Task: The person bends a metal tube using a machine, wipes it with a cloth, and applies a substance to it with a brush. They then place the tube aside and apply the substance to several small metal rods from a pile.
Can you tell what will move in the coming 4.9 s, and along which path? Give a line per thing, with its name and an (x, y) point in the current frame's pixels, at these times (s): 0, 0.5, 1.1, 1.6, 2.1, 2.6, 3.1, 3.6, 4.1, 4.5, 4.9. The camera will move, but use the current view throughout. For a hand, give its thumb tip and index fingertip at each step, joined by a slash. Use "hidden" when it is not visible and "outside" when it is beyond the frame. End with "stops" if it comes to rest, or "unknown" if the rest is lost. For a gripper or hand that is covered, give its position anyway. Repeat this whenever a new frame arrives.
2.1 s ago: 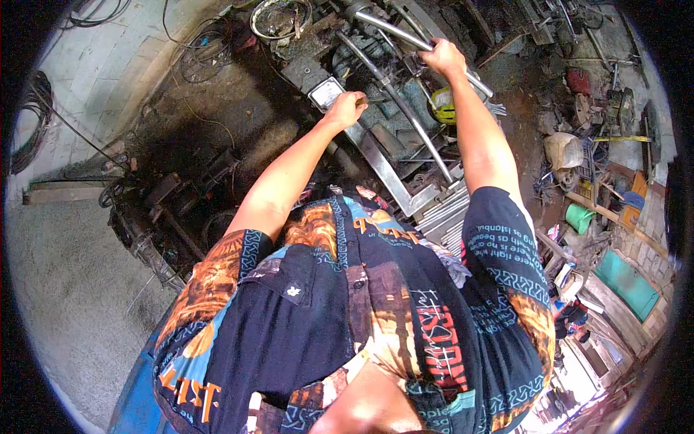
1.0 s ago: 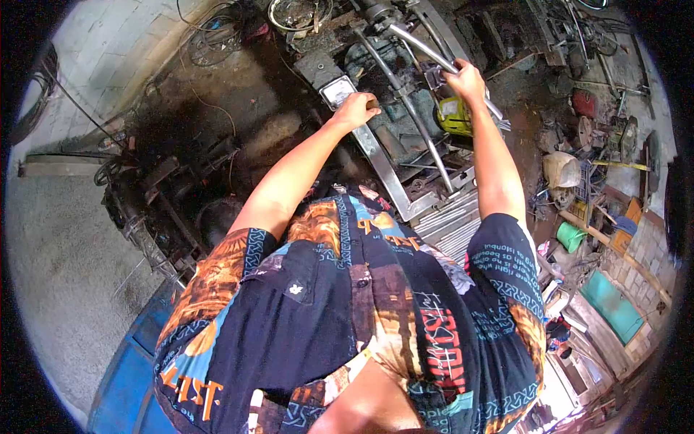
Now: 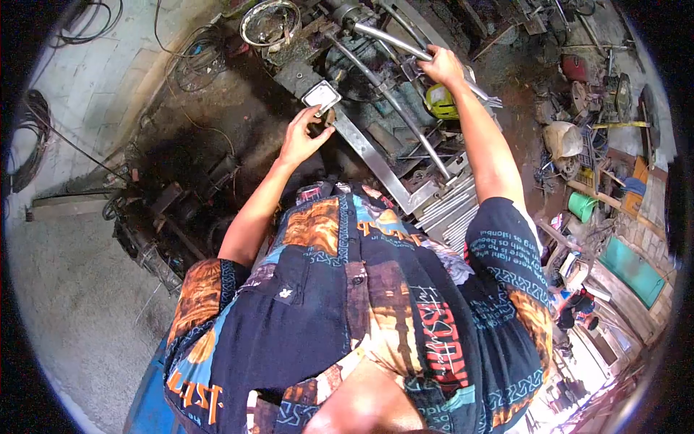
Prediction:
thick steel tube handle: (427, 56) (432, 66) (436, 85) (385, 66) (394, 67) (418, 72) (435, 86) (442, 57) (445, 91) stops
left hand: (332, 130)/(325, 107) (394, 64)/(401, 37) (397, 73)/(387, 65) (334, 63)/(330, 55) (373, 119)/(359, 120) (299, 46)/(310, 59) (302, 42)/(308, 53) (295, 57)/(302, 67) (296, 75)/(302, 82) (308, 84)/(308, 92) (307, 92)/(305, 100)
right hand: (420, 62)/(425, 52) (450, 88)/(457, 76) (469, 109)/(470, 102) (428, 85)/(429, 78) (421, 33)/(434, 20) (390, 65)/(388, 59) (458, 122)/(465, 106) (437, 93)/(457, 70) (436, 127)/(445, 116) (430, 123)/(430, 120) (434, 131)/(435, 122)

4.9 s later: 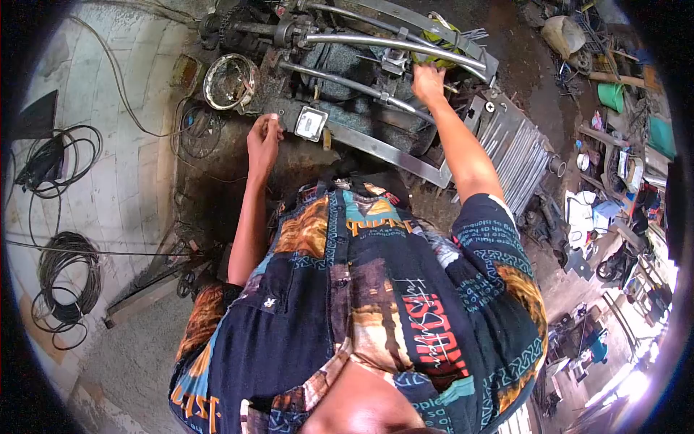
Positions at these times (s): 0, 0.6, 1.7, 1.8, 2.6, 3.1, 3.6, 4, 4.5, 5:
thick steel tube handle: (399, 44) (399, 44) (399, 44) (399, 44) (399, 44) (399, 44) (399, 44) (399, 44) (399, 44) (356, 33)
thin metal rod: (406, 66) (445, 109) (361, 100) (348, 98) (411, 26) (394, 51) (376, 72) (360, 100) (390, 104) (400, 83)
left hand: (275, 116)/(280, 121) (275, 113)/(279, 114) (260, 103)/(265, 105) (259, 100)/(264, 101) (329, 74)/(333, 66) (381, 57)/(386, 52) (384, 77)/(386, 73) (353, 101)/(355, 93) (311, 106)/(311, 100) (300, 42)/(293, 19)
right hand: (420, 80)/(417, 71) (454, 113)/(455, 111) (356, 99)/(360, 101) (344, 96)/(347, 102) (431, 36)/(424, 35) (416, 62)/(407, 58) (407, 100)/(410, 92) (361, 107)/(363, 98) (392, 105)/(393, 100) (405, 86)/(403, 80)

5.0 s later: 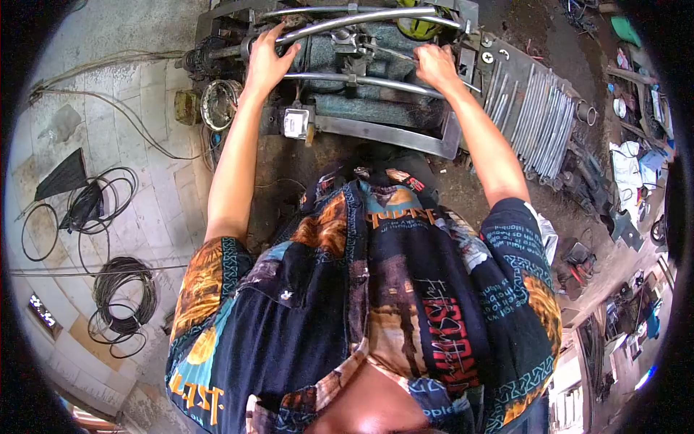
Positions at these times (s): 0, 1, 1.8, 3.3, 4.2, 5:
thick steel tube handle: (354, 18) (367, 25) (367, 25) (369, 22) (387, 13) (341, 32)
thin metal rod: (418, 62) (405, 53) (403, 47) (348, 40) stops
left hand: (297, 43)/(282, 22) (290, 98)/(265, 85) (295, 101)/(270, 90) (260, 129)/(236, 128) (372, 80)/(366, 72) (308, 71)/(304, 76)
right hand: (423, 63)/(420, 58) (399, 56)/(396, 41) (405, 52)/(404, 40) (339, 16)/(352, 7) outside outside

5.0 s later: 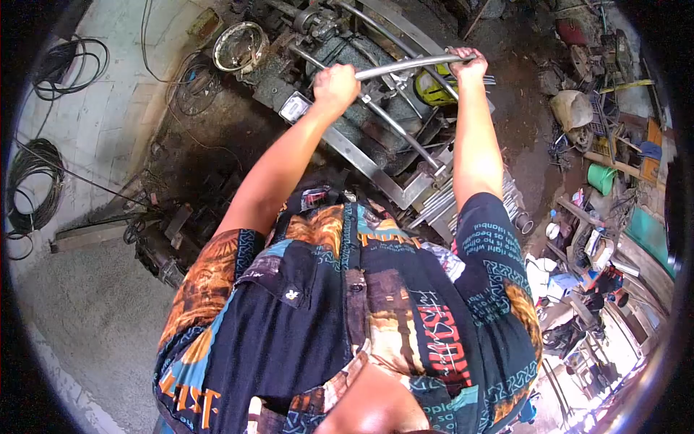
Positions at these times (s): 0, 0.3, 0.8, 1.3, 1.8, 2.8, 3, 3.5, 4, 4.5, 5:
thick steel tube handle: (399, 65) (383, 54) (385, 48) (399, 32) (412, 16) (420, 49) (426, 55) (410, 43) stops
left hand: (357, 77)/(347, 78) (328, 54)/(330, 45) (328, 42)/(322, 38) (356, 35)/(350, 28) (344, 6)/(336, 1) (368, 49)/(368, 36) (327, 57)/(322, 31) (228, 103)/(224, 95) (242, 44)/(240, 44) (242, 50)/(239, 48) (249, 43)/(258, 42)
right hand: (475, 49)/(472, 52) (464, 61)/(460, 66) (467, 56)/(462, 62) (498, 65)/(492, 72) (497, 51)/(493, 60) (507, 84)/(502, 87) (507, 89)/(494, 82) (376, 108)/(367, 108) (293, 58)/(291, 62) (304, 66)/(300, 69) (263, 43)/(264, 44)

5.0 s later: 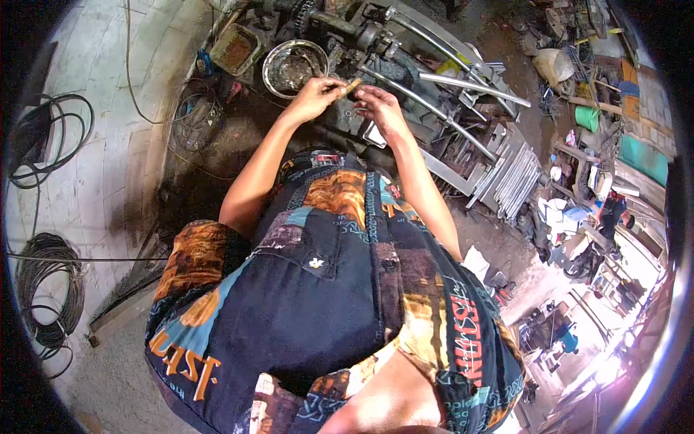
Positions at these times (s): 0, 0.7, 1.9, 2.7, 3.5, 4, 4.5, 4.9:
small wooden-handled brush: (350, 87) (375, 109) (423, 76) (426, 76) stops
left hand: (343, 91)/(346, 87) (368, 105)/(365, 104) (418, 80)/(422, 82) (423, 76)/(424, 78) stops
right hand: (363, 93)/(357, 91) (388, 112)/(389, 111) (425, 83)/(427, 78) (426, 80)/(428, 77) (432, 103)/(442, 88) (434, 103)/(446, 89) (429, 97)/(435, 89) (430, 109)/(438, 94)

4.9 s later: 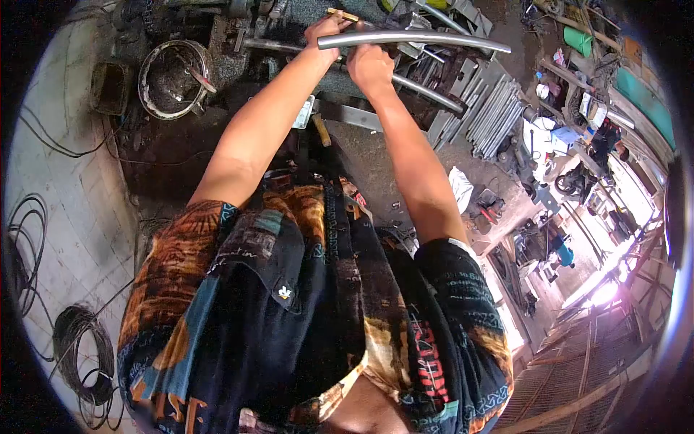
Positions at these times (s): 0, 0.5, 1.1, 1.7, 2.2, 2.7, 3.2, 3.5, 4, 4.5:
small wooden-handled brush: (343, 14) (344, 14) (344, 11) (334, 7) (311, 63) (269, 63) (262, 27) (224, 30) stops
left hand: (341, 12)/(340, 15) (342, 11)/(341, 15) (341, 8)/(344, 11) outside/(332, 1) (185, 106)/(202, 90) (190, 92)/(204, 79) (192, 111)/(205, 97) (218, 90)/(232, 80) (276, 69)/(270, 94) (213, 96)/(207, 100)
right hand: (351, 53)/(362, 29) (347, 51)/(362, 30) (348, 48)/(361, 44) (347, 27)/(353, 20) (315, 72)/(317, 64) (277, 73)/(280, 62) (260, 38)/(267, 29) (295, 66)/(295, 58) (331, 73)/(328, 64) (317, 82)/(311, 77)

